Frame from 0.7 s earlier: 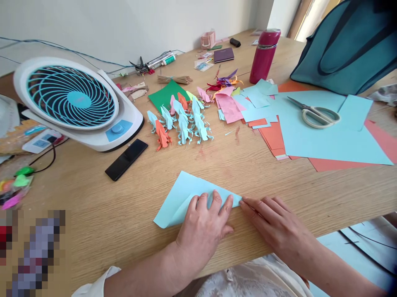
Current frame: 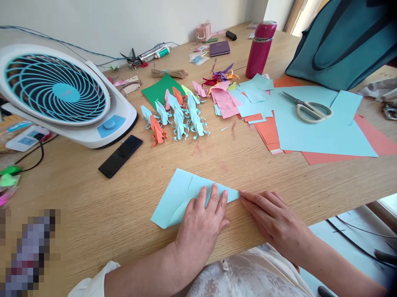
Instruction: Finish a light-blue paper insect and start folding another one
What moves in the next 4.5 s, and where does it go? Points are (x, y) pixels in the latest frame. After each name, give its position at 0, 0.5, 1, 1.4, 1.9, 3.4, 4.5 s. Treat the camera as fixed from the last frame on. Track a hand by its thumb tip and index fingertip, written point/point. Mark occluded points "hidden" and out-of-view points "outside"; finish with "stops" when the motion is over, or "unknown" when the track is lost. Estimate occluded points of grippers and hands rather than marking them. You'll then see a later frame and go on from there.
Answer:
left hand: (225, 220)/(226, 194) (227, 219)/(226, 193) (226, 219)/(226, 193) (224, 219)/(234, 194) (228, 220)/(233, 194) (228, 222)/(230, 196) (227, 227)/(227, 200)
right hand: (254, 214)/(240, 202) (254, 214)/(239, 203) (254, 214)/(240, 203) (256, 214)/(236, 199) (252, 215)/(238, 204) (251, 215)/(234, 205) (217, 199)/(198, 189)

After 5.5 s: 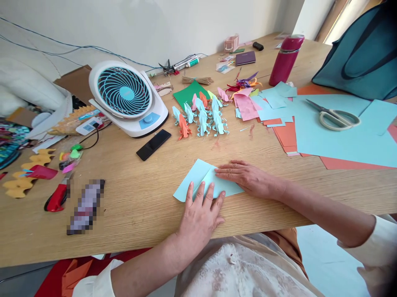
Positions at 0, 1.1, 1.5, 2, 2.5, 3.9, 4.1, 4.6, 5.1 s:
light-blue folded paper sheet: (203, 177) (204, 184) (205, 182) (204, 181) (203, 180) (207, 204) (208, 212) (210, 224) (221, 150)
left hand: (224, 219)/(225, 193) (198, 227)/(195, 204) (203, 221)/(199, 201) (226, 234)/(224, 197) (230, 235)/(226, 198) (218, 256)/(220, 225) (212, 248)/(220, 236) (189, 235)/(199, 231) (205, 161)/(208, 160)
right hand: (232, 183)/(214, 175) (233, 181)/(214, 176) (233, 181)/(214, 176) (235, 183)/(217, 182) (249, 203)/(235, 200) (272, 233)/(260, 217) (269, 240)/(257, 227) (258, 244)/(239, 236) (233, 159)/(227, 158)

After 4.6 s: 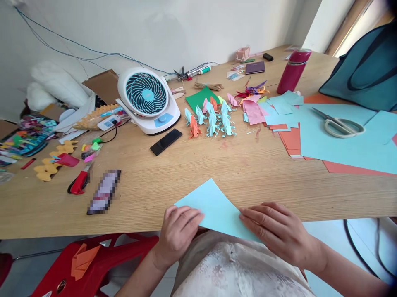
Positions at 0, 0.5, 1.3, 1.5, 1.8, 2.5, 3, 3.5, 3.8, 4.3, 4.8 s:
light-blue folded paper sheet: (216, 211) (230, 145) (229, 144) (229, 145) (229, 144) (230, 181) (242, 208) (216, 150) (214, 158) stops
left hand: (196, 219)/(206, 217) (216, 154)/(217, 155) (208, 158)/(205, 165) (209, 159)/(205, 166) (209, 159)/(204, 166) (185, 145)/(209, 158) (223, 198)/(229, 187) (208, 157)/(206, 153) (210, 159)/(209, 154) (205, 155)/(206, 153) (203, 153)/(204, 159)
right hand: (259, 230)/(241, 223) (240, 152)/(235, 153) (236, 144)/(236, 152) (237, 143)/(238, 152) (238, 143)/(237, 150) (233, 168)/(229, 167) (238, 196)/(230, 193) (238, 145)/(234, 147) (229, 155)/(230, 156) (229, 152)/(231, 155) (233, 148)/(234, 152)

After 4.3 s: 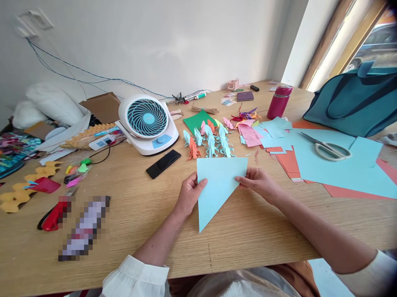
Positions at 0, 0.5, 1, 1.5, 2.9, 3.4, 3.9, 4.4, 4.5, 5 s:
light-blue folded paper sheet: (217, 183) (219, 185) (221, 184) (232, 221) (230, 211) (241, 221) (243, 213) (240, 203) (240, 204) (238, 204)
left hand: (209, 180)/(209, 178) (206, 179)/(206, 184) (198, 177)/(209, 183) (224, 198)/(231, 189) (210, 200)/(218, 200) (235, 263)/(241, 223) (225, 237)/(229, 233) (229, 211)/(225, 215) (229, 209)/(225, 214) (230, 210)/(230, 206)
right hand: (234, 178)/(235, 179) (238, 174)/(238, 177) (240, 173)/(243, 177) (240, 184)/(229, 176) (253, 211)/(238, 199) (265, 237)/(246, 219) (264, 235)/(251, 224) (250, 207)/(247, 206) (249, 206)/(245, 202) (248, 205)/(243, 202)

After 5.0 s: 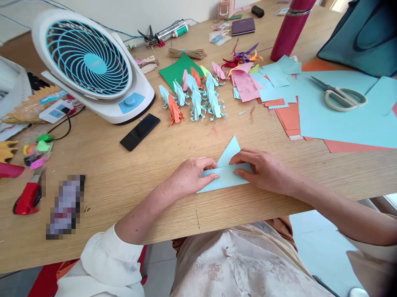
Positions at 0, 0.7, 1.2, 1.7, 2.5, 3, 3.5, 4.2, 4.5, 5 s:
light-blue folded paper sheet: (226, 171) (225, 166) (230, 164) (230, 163) (230, 163) (231, 167) (231, 218) (219, 169) (219, 158) (221, 147)
left hand: (218, 177)/(217, 173) (220, 194)/(233, 188) (218, 193)/(232, 185) (217, 193)/(232, 186) (218, 194)/(232, 184) (220, 198)/(231, 190) (218, 250)/(227, 242) (199, 161)/(203, 163) (202, 152)/(206, 154) (205, 145)/(208, 148)
right hand: (237, 170)/(232, 168) (236, 170)/(232, 169) (262, 182)/(243, 180) (260, 187)/(241, 182) (256, 192)/(243, 180) (259, 199)/(244, 184) (259, 241)/(246, 238) (229, 147)/(225, 153) (230, 137)/(228, 145) (237, 127)/(236, 135)

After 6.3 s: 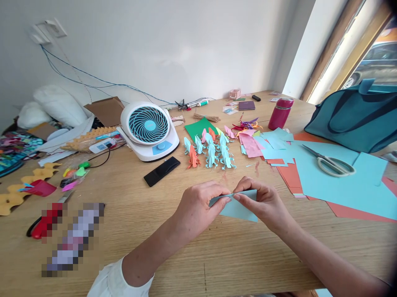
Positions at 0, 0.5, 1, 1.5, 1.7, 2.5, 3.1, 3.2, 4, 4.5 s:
light-blue folded paper sheet: (236, 206) (236, 207) (235, 202) (233, 200) (229, 201) (226, 196) (226, 198) (226, 198) (221, 201) (219, 203)
left hand: (228, 198)/(233, 200) (228, 198)/(231, 199) (227, 196)/(231, 194) (224, 195)/(228, 196) (225, 196)/(227, 198) (220, 189)/(221, 184) (221, 187)/(222, 186) (222, 188)/(222, 188) (219, 187)/(219, 188) (218, 188)/(221, 188)

